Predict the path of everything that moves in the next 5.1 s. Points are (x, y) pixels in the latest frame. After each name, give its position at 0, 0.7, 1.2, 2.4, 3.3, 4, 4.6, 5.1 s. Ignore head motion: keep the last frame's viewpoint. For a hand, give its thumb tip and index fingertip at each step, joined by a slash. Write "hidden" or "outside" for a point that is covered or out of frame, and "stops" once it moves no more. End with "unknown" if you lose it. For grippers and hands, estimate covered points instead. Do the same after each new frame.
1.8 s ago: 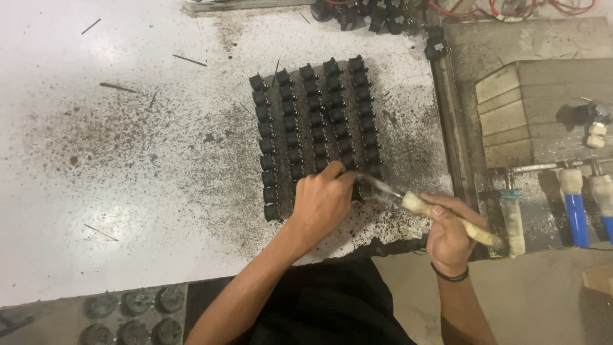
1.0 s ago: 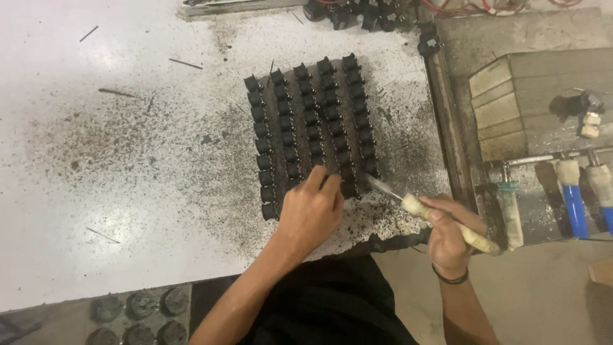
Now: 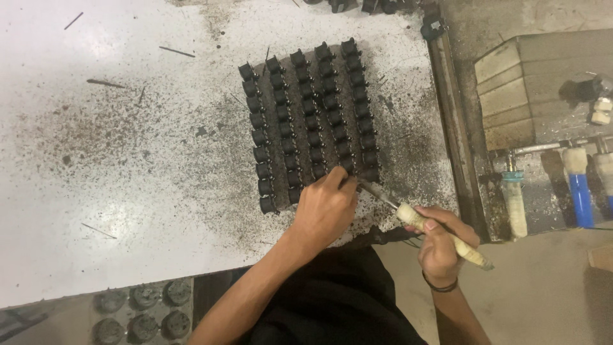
cream-handled soldering iron: (420, 222) (423, 223) (485, 219) (529, 187) stops
blue-handled soldering iron: (577, 171) (577, 171) (577, 171) (546, 160) (418, 177) (410, 83) (409, 90) (409, 89)
thin solder wire: (328, 129) (327, 130) hidden hidden hidden (261, 135) (276, 146) (272, 150)
left hand: (348, 193)/(352, 182) (342, 192)/(348, 179) (315, 192)/(326, 188) (373, 243)/(373, 240) (409, 190)/(417, 190) (334, 46)/(331, 33) (332, 59)/(338, 54) (333, 57)/(335, 59)
right hand: (432, 222)/(423, 208) (435, 222)/(427, 207) (502, 225)/(496, 214) (530, 167)/(552, 160) (421, 200)/(416, 152) (413, 81)/(409, 71) (411, 90)/(405, 81) (412, 88)/(403, 80)

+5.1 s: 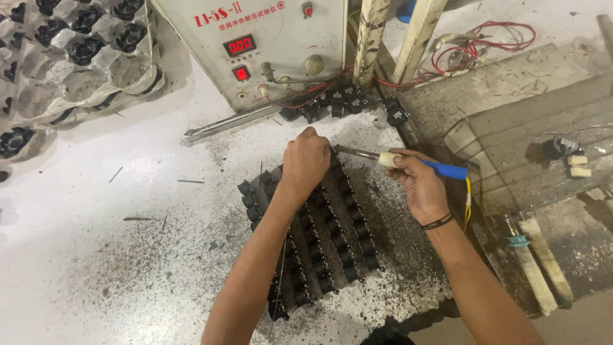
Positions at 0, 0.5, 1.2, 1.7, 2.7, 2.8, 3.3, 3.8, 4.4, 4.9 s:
blue-handled soldering iron: (398, 161) (398, 159) (410, 170) (406, 169) (407, 168) (424, 166) (415, 180) (415, 183) (414, 182) (419, 179)
thin solder wire: (285, 240) (292, 235) (297, 242) (293, 248) (293, 250) (295, 246) (297, 255) (304, 254) (299, 254) (295, 258)
left hand: (324, 148)/(327, 148) (325, 148)/(327, 148) (328, 159)/(331, 155) (333, 157)/(334, 157) (333, 155)/(333, 152) (330, 153)/(328, 152) (336, 169)/(339, 165) (335, 170)/(340, 167) (336, 169)/(340, 165) (335, 165)/(334, 160)
right hand: (402, 159)/(392, 153) (403, 156)/(394, 151) (415, 166)/(407, 160) (413, 165)/(402, 159) (413, 164)/(404, 157) (431, 163)/(419, 154) (420, 176)/(410, 169) (419, 177)/(410, 170) (420, 176)/(412, 169) (424, 173)/(415, 166)

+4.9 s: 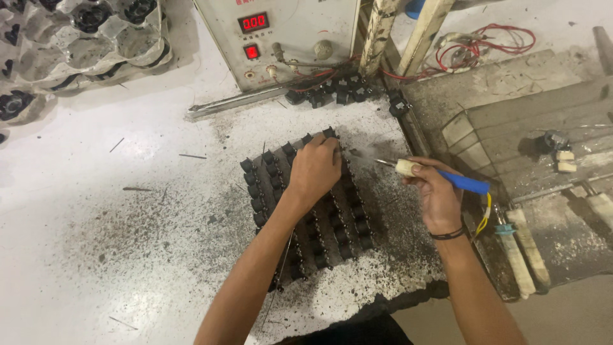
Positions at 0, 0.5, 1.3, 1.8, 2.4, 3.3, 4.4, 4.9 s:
blue-handled soldering iron: (416, 171) (418, 183) (421, 185) (417, 184) (431, 202) (441, 197) (444, 213) (440, 211)
thin solder wire: (289, 241) (294, 248) (290, 262) (290, 264) hidden hidden hidden hidden
left hand: (335, 154)/(334, 149) (335, 163)/(339, 159) (340, 168)/(345, 166) (340, 170)/(344, 167) (340, 183)/(344, 174) (353, 183)/(358, 181) (353, 197)/(354, 187) (359, 194)/(359, 191)
right hand: (420, 167)/(412, 159) (422, 178)/(414, 170) (425, 181)/(417, 174) (422, 182)/(413, 173) (437, 201)/(429, 189) (448, 195)/(439, 185) (453, 211)/(447, 200) (447, 210)/(439, 198)

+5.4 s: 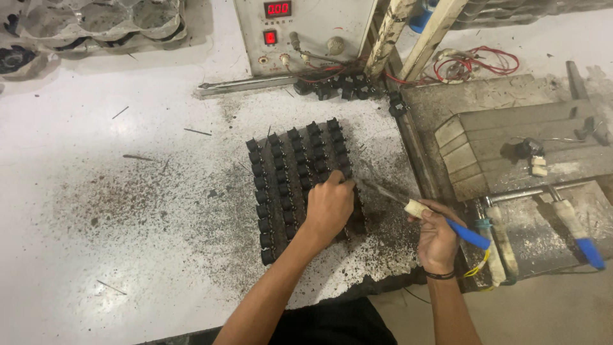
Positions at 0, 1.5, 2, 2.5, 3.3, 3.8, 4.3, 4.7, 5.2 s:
blue-handled soldering iron: (424, 213) (418, 229) (418, 229) (439, 231) (430, 242) (427, 238) (426, 245) (436, 258) (427, 265)
left hand: (346, 190)/(352, 184) (347, 203)/(350, 198) (347, 204)/(350, 200) (343, 200)/(339, 196) (356, 219)/(362, 213) (355, 217)/(358, 210) (351, 214)/(353, 209) (344, 222)/(345, 215) (351, 232)/(356, 224)
right hand: (430, 213)/(424, 201) (424, 229)/(417, 218) (425, 229)/(419, 218) (447, 233)/(440, 220) (435, 239)/(428, 230) (434, 234)/(427, 225) (432, 245)/(426, 231) (445, 256)/(439, 244) (435, 264)/(427, 251)

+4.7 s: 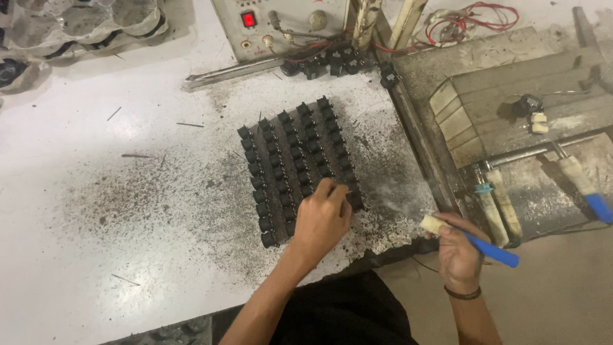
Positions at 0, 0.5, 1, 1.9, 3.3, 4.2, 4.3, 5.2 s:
blue-handled soldering iron: (442, 229) (433, 236) (433, 237) (432, 240) (547, 255) (404, 257) (413, 256) (402, 233)
left hand: (345, 200)/(346, 194) (353, 210)/(357, 202) (353, 211)/(356, 205) (352, 209)/(357, 202) (280, 243)/(280, 240) (336, 223)/(338, 209) (335, 222)/(337, 208) (330, 203)/(334, 192)
right hand: (451, 226)/(444, 214) (442, 235)/(433, 222) (442, 235)/(433, 223) (441, 239)/(434, 225) (560, 251)/(552, 239) (409, 257)/(406, 241) (417, 257)/(414, 238) (405, 232)/(401, 219)

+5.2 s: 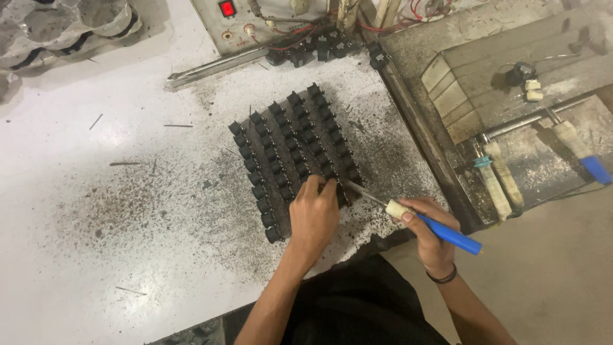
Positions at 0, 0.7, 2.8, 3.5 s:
blue-handled soldering iron: (405, 214) (404, 213) hidden (528, 163)
red test lead wire: (421, 11) (421, 11) (421, 11) (490, 103)
left hand: (330, 192)/(333, 180) (334, 189)/(334, 184) (286, 204)/(292, 201) (483, 215)/(493, 219)
right hand: (406, 213)/(401, 200) (408, 213)/(403, 200) outside (572, 91)/(561, 81)

